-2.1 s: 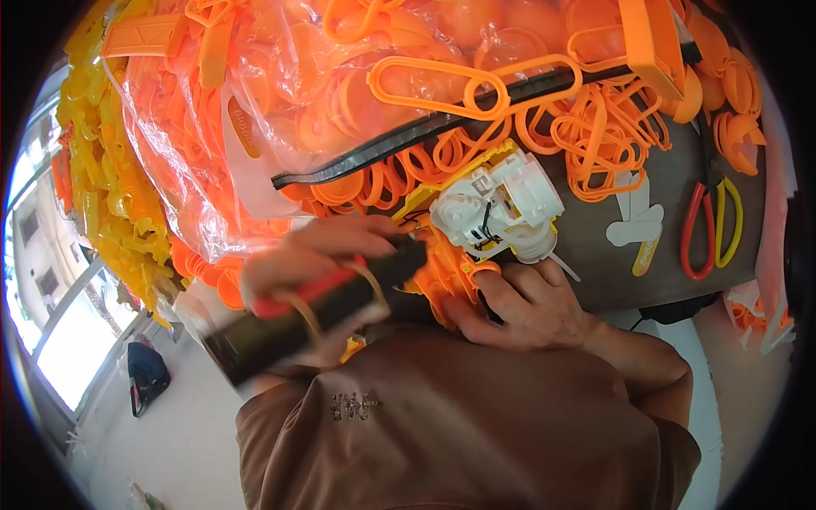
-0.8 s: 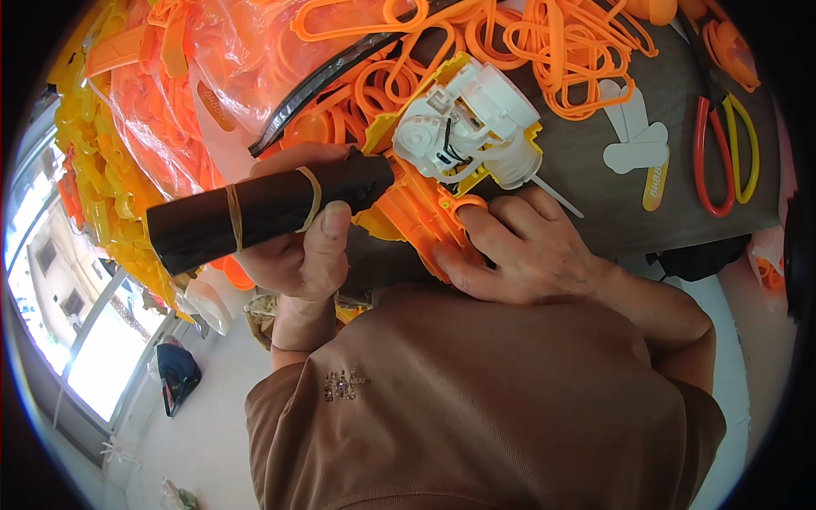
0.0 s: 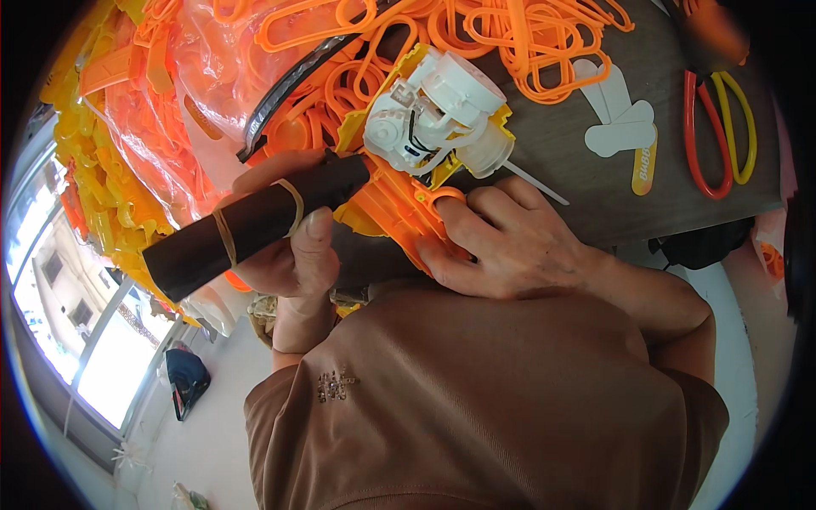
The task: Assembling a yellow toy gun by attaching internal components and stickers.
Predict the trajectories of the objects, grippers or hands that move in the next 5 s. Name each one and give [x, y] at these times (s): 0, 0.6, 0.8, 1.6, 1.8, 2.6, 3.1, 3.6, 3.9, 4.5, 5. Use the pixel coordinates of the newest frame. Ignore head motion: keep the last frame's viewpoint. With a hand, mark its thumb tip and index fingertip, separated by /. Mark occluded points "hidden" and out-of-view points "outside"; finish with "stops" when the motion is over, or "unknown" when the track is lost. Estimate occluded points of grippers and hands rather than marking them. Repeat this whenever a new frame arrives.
black battery pack with rubber bands: [258, 224] [261, 234] [267, 237] [276, 220] [276, 210] [321, 224] [316, 239] stops
orange battery compartment: [402, 210] [402, 210] [402, 210] [402, 210] [402, 210] [402, 210] [402, 210] [402, 210] [402, 210] [402, 210] [378, 231]
left hand: [321, 214]/[266, 169] [328, 214]/[250, 182] [340, 208]/[268, 182] [345, 196]/[299, 178] [345, 187]/[303, 174] [337, 239]/[314, 197] [458, 228]/[354, 166] [455, 230]/[369, 156] [456, 222]/[367, 148] [461, 225]/[359, 152] [403, 236]/[289, 206]
right hand: [457, 250]/[431, 247] [457, 252]/[428, 245] [460, 253]/[429, 244] [457, 260]/[434, 238] [461, 264]/[434, 241] [449, 98]/[445, 27] [431, 113]/[440, 35] [443, 136]/[467, 94] [443, 116]/[467, 101] [453, 67]/[436, 99] [477, 5]/[409, 96]

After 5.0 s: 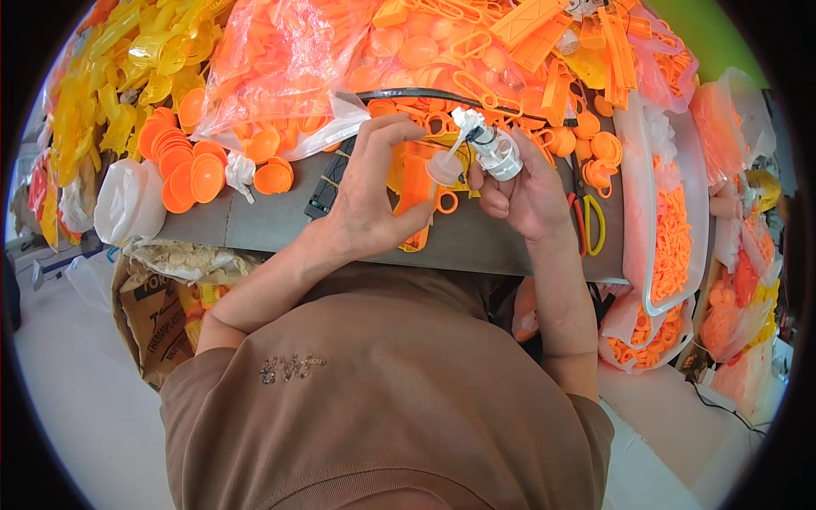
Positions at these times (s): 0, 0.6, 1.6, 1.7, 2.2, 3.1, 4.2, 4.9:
white pump mechanism with tube and cap: [488, 144] [512, 69] [103, 163] [117, 222] hidden hidden hidden hidden
orange battery compartment: [416, 189] [325, 178] [128, 294] [149, 272] [39, 253] hidden hidden hidden
white pump mechanism with long tube: hidden hidden hidden hidden hidden hidden [564, 11] outside
left hand: [425, 201]/[421, 132] [358, 152]/[339, 120] [95, 214]/[121, 216] [82, 242]/[105, 254] unknown
right hand: [520, 129]/[475, 141] [565, 62]/[545, 43] [70, 206]/[121, 32] [187, 217]/[153, 114] [442, 141]/[412, 109] [445, 216]/[433, 184] outside unknown

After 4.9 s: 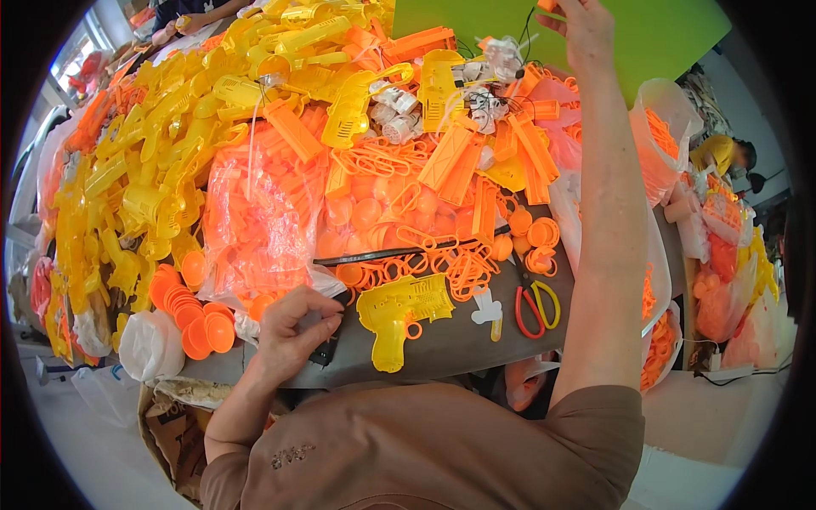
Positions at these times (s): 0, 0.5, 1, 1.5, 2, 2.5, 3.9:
white pump mechanism with long tube: [498, 61] [340, 151] [336, 197] [340, 210] [335, 212] [340, 216] [416, 264]
orange battery compartment: [547, 5] [406, 13] [374, 96] [390, 251] stops
left hand: [335, 322]/[336, 310] [303, 171]/[378, 208] [317, 193]/[347, 204] [327, 208]/[350, 216] [318, 213]/[345, 234] [321, 222]/[342, 242] [402, 286]/[410, 291]
right hand: outside outside [367, 103]/[381, 94] [403, 251]/[401, 264] [336, 334]/[331, 334] [390, 259]/[367, 277] [421, 304]/[426, 305]

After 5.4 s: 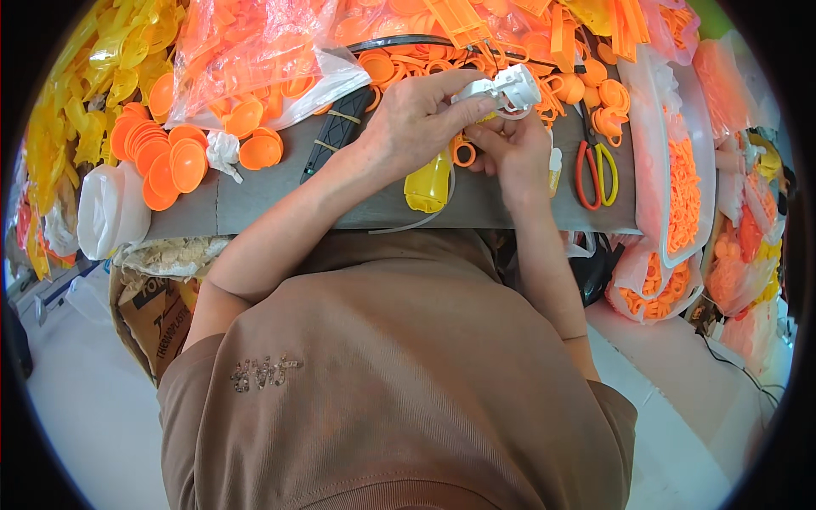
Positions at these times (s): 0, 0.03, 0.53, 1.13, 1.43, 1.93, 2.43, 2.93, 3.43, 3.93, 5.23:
yellow toy gun shell half: [431, 176] [431, 176] [426, 172] [434, 143] stops
white pump mechanism with long tube: [500, 93] [501, 89] [498, 91] [497, 84] [505, 82] [508, 104] [506, 109] [492, 110] [488, 106] [483, 111] [483, 124]
orange battery compartment: [458, 19] [458, 19] [458, 19] [458, 19] [458, 19] [458, 19] outside [408, 125] [395, 149] [384, 155] [407, 163]
left hand: [490, 106]/[483, 86] [489, 105]/[482, 85] [486, 107]/[476, 81] [481, 117]/[462, 70] [468, 189]/[464, 146] [433, 87]/[446, 64] [449, 43]/[492, 29] [414, 141]/[405, 99] [415, 133]/[422, 100] [412, 131]/[412, 100] [429, 120]/[417, 95]
right hand: [472, 130]/[479, 115] [472, 133]/[480, 117] [481, 160]/[471, 123] [512, 82]/[514, 52] [535, 80]/[529, 51] [540, 108]/[532, 73] [542, 116]/[531, 78] [520, 118]/[523, 88] [517, 115]/[513, 85] [514, 120]/[510, 87] [515, 134]/[509, 98]

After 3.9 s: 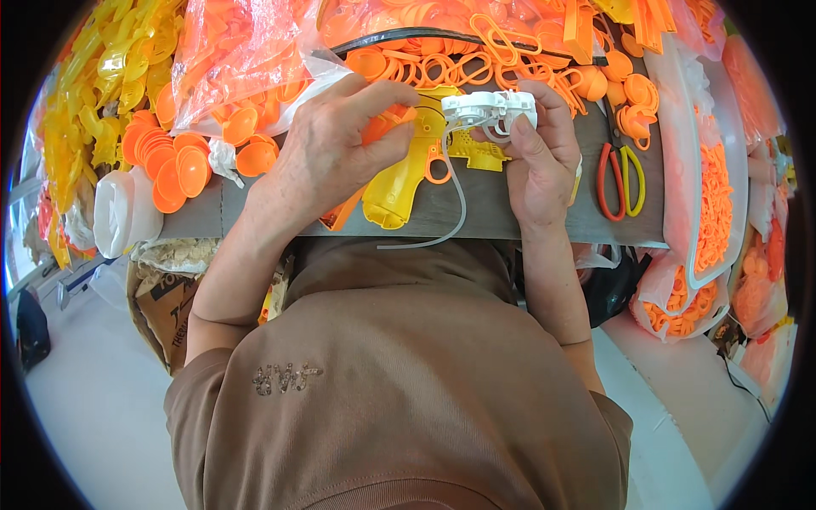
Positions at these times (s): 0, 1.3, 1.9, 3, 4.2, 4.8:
white pump mechanism with long tube: [488, 110] [487, 124] [481, 125] [479, 124] [466, 130] [479, 112]
orange battery compartment: [367, 163] [398, 170] [399, 168] [395, 166] [391, 173] [406, 180]
left hand: [406, 134]/[405, 100] [429, 121]/[415, 94] [416, 135]/[407, 95] [403, 118]/[403, 86] [402, 126]/[405, 88] [425, 139]/[417, 117]
right hand: [522, 120]/[519, 82] [523, 136]/[517, 95] [519, 136]/[517, 95] [509, 131]/[511, 92] [506, 130]/[508, 94] [509, 118]/[499, 99]

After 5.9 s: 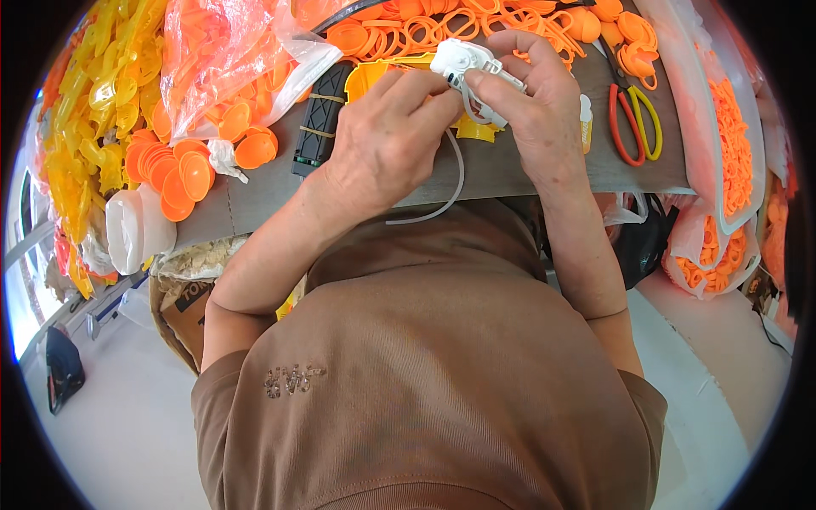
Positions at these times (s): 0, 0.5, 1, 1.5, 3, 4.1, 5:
yellow toy gun shell half: [389, 79] [389, 79] [451, 140] [446, 64] [403, 87] [460, 88] [401, 105]
white pump mechanism with long tube: [476, 76] [488, 95] [472, 100] [402, 26] [385, 41] [475, 56] [449, 63]
orange battery compartment: hidden [390, 187] [390, 187] [402, 123] [368, 152] [398, 152] [397, 127]
left hand: [438, 114]/[451, 101] [435, 102]/[485, 64] [420, 106]/[453, 61] [407, 62]/outside [391, 75]/[371, 7] [442, 86]/[462, 41] [432, 232]/[440, 212]
right hand: [471, 77]/[484, 43] [463, 84]/[467, 49] [484, 160]/[481, 88] [463, 104]/outside [403, 102]/outside [478, 94]/[493, 39] [505, 211]/[499, 207]

